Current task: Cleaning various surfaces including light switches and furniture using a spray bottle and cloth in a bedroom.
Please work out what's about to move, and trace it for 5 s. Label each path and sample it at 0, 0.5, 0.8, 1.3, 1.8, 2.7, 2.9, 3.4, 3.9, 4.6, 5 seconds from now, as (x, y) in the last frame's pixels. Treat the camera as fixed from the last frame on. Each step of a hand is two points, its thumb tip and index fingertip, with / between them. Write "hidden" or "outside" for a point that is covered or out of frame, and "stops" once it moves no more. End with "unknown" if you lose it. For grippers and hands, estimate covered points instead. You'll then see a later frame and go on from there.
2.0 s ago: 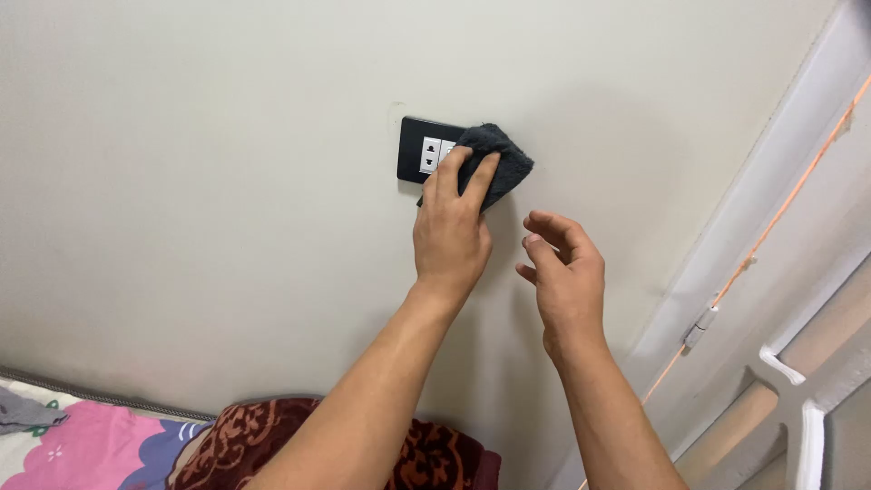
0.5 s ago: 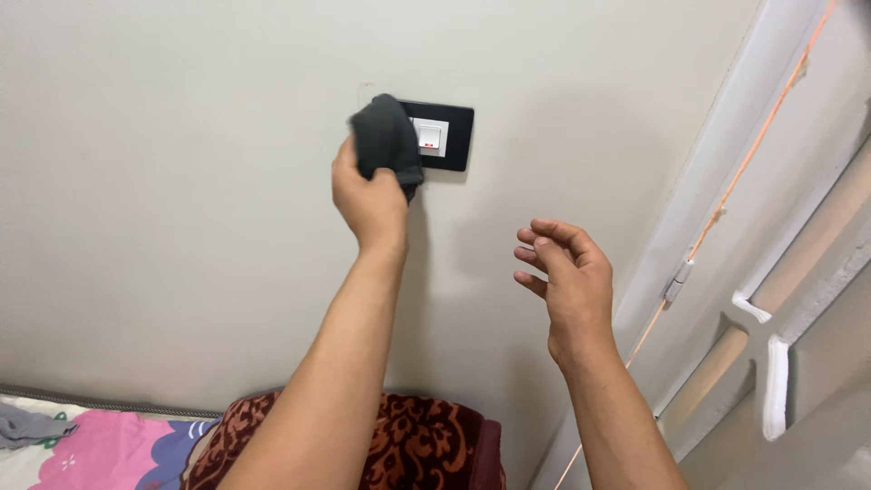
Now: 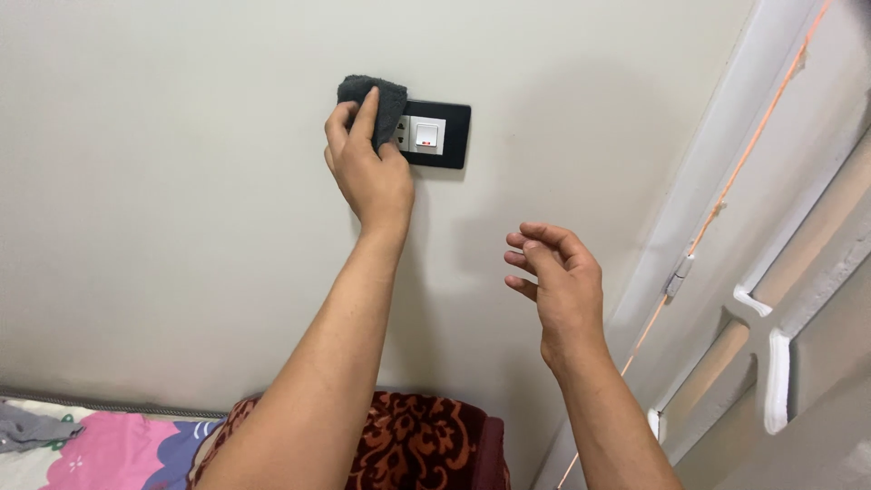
dark grey and orange cleaning cloth: (378, 106) (450, 146) (398, 140) (434, 158) (381, 162) (397, 147) (421, 149) (429, 122) (381, 135) (485, 168) (554, 310)
left hand: (382, 153)/(377, 93) (431, 198)/(462, 148) (388, 187)/(398, 131) (422, 206)/(433, 151) (383, 194)/(358, 140) (398, 196)/(401, 125) (415, 190)/(425, 125) (431, 175)/(487, 131) (411, 187)/(384, 105) (508, 196)/(448, 144) (526, 307)/(539, 293)
right hand: (533, 242)/(523, 229) (529, 249)/(521, 236) (529, 258)/(519, 246) (543, 274)/(532, 262) (552, 291)/(541, 279) (521, 281)/(510, 271) (518, 284)/(506, 273) (529, 276)/(516, 265) (536, 283)/(523, 272) (541, 296)/(522, 283) (657, 371)/(612, 348)

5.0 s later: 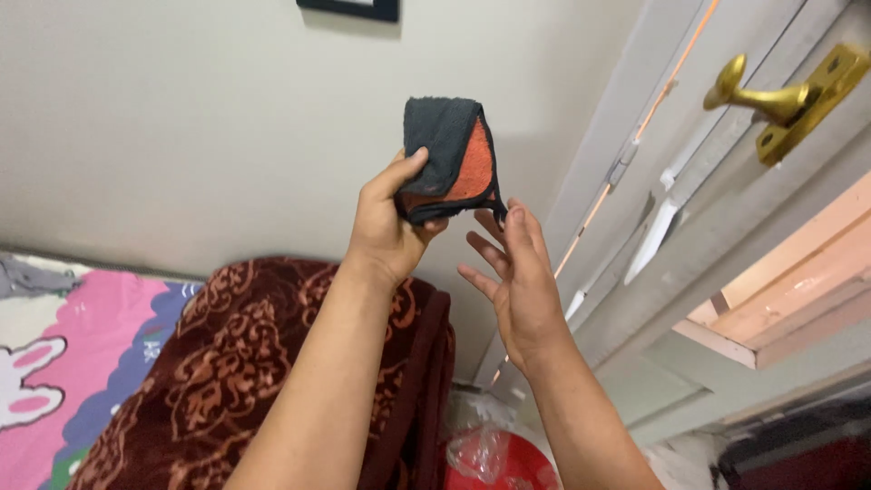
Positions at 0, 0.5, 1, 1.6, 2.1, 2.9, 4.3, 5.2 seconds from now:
dark grey and orange cleaning cloth: (448, 158) (475, 345) outside outside hidden hidden hidden hidden
left hand: (418, 151)/(437, 142) (466, 350)/(463, 320) outside/(488, 451) outside unknown
right hand: (523, 213)/(505, 202) (508, 349)/(488, 322) outside/(568, 479) outside unknown

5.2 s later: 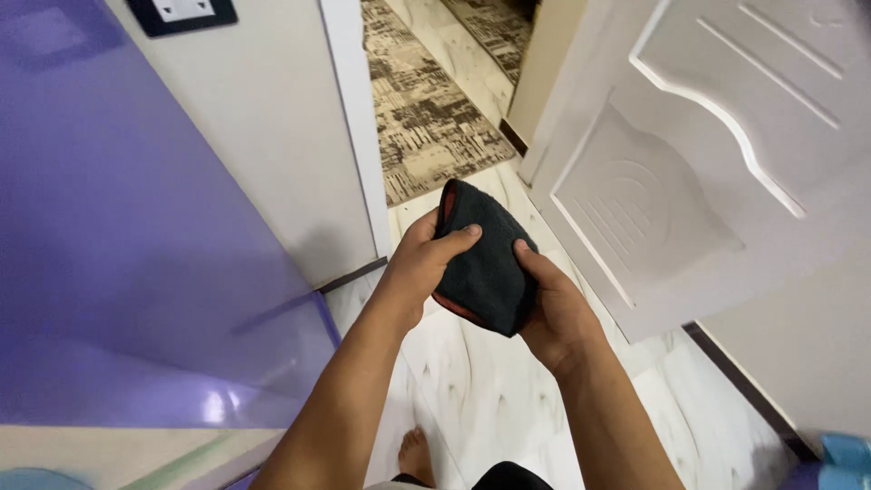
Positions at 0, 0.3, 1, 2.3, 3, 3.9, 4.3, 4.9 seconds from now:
dark grey and orange cleaning cloth: (482, 259) (448, 208) (401, 92) outside outside outside outside outside
left hand: (476, 227)/(482, 221) (431, 192)/(376, 170) (379, 82)/(357, 83) outside outside outside outside outside
right hand: (525, 241)/(498, 249) (464, 183)/(481, 165) (413, 66)/(403, 75) outside outside outside outside outside

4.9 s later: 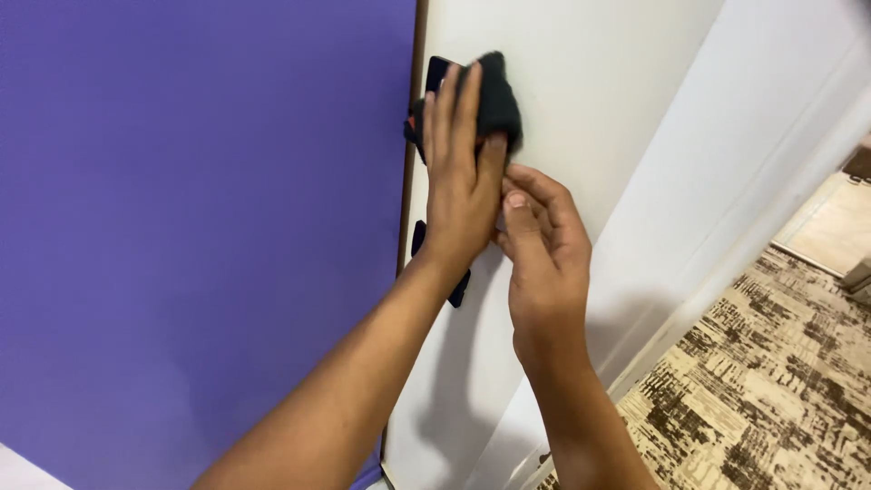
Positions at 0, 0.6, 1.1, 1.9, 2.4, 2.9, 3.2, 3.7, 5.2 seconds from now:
dark grey and orange cleaning cloth: (483, 105) outside hidden hidden hidden hidden hidden outside hidden
left hand: (494, 137)/(476, 71) outside unknown
right hand: (518, 197)/(504, 169) outside unknown

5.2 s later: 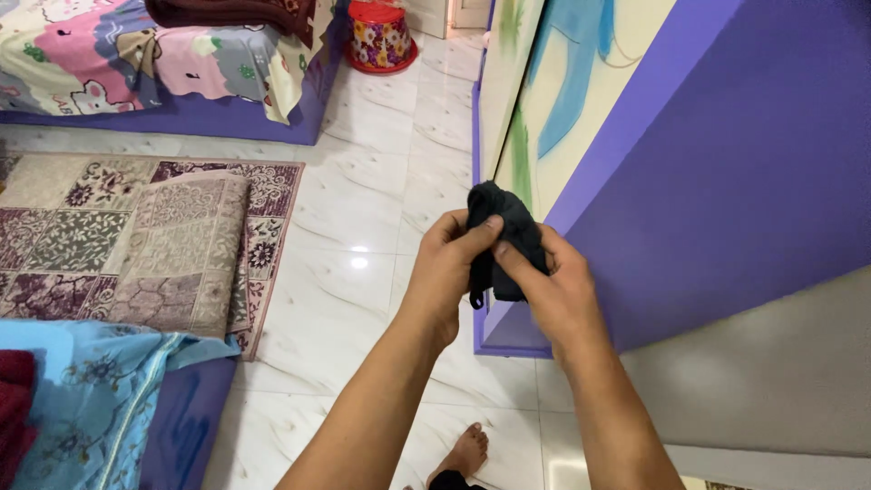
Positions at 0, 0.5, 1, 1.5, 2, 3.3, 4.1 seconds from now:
dark grey and orange cleaning cloth: (504, 242) (542, 182) (611, 65) outside outside outside (622, 149)
left hand: (493, 218)/(494, 221) (508, 135)/(520, 147) (556, 8)/outside outside outside (870, 5)/outside (648, 172)/(614, 62)
right hand: (501, 245)/(504, 239) (557, 170)/(552, 172) (646, 58)/(656, 66) (802, 4)/(826, 10) (753, 74)/(748, 92) (836, 11)/outside (600, 165)/(653, 161)

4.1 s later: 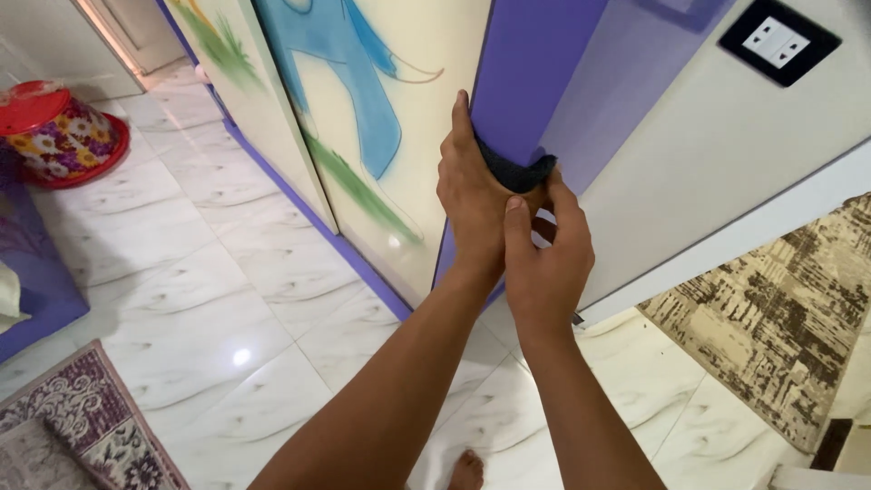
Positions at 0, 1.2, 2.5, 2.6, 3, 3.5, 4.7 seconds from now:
dark grey and orange cleaning cloth: (517, 170) (498, 226) (497, 221) (495, 220) (484, 261) (464, 296) (440, 327)
left hand: (549, 176)/(456, 93) (477, 229)/(452, 176) (477, 204)/(478, 171) (473, 206)/(475, 171) (468, 248)/(470, 219) (456, 288)/(459, 269) (433, 325)/(435, 309)
right hand: (517, 200)/(549, 165) (498, 239)/(526, 220) (509, 217)/(527, 213) (506, 222)/(521, 220) (493, 265)/(504, 263) (466, 304)/(481, 299) (444, 335)/(454, 322)

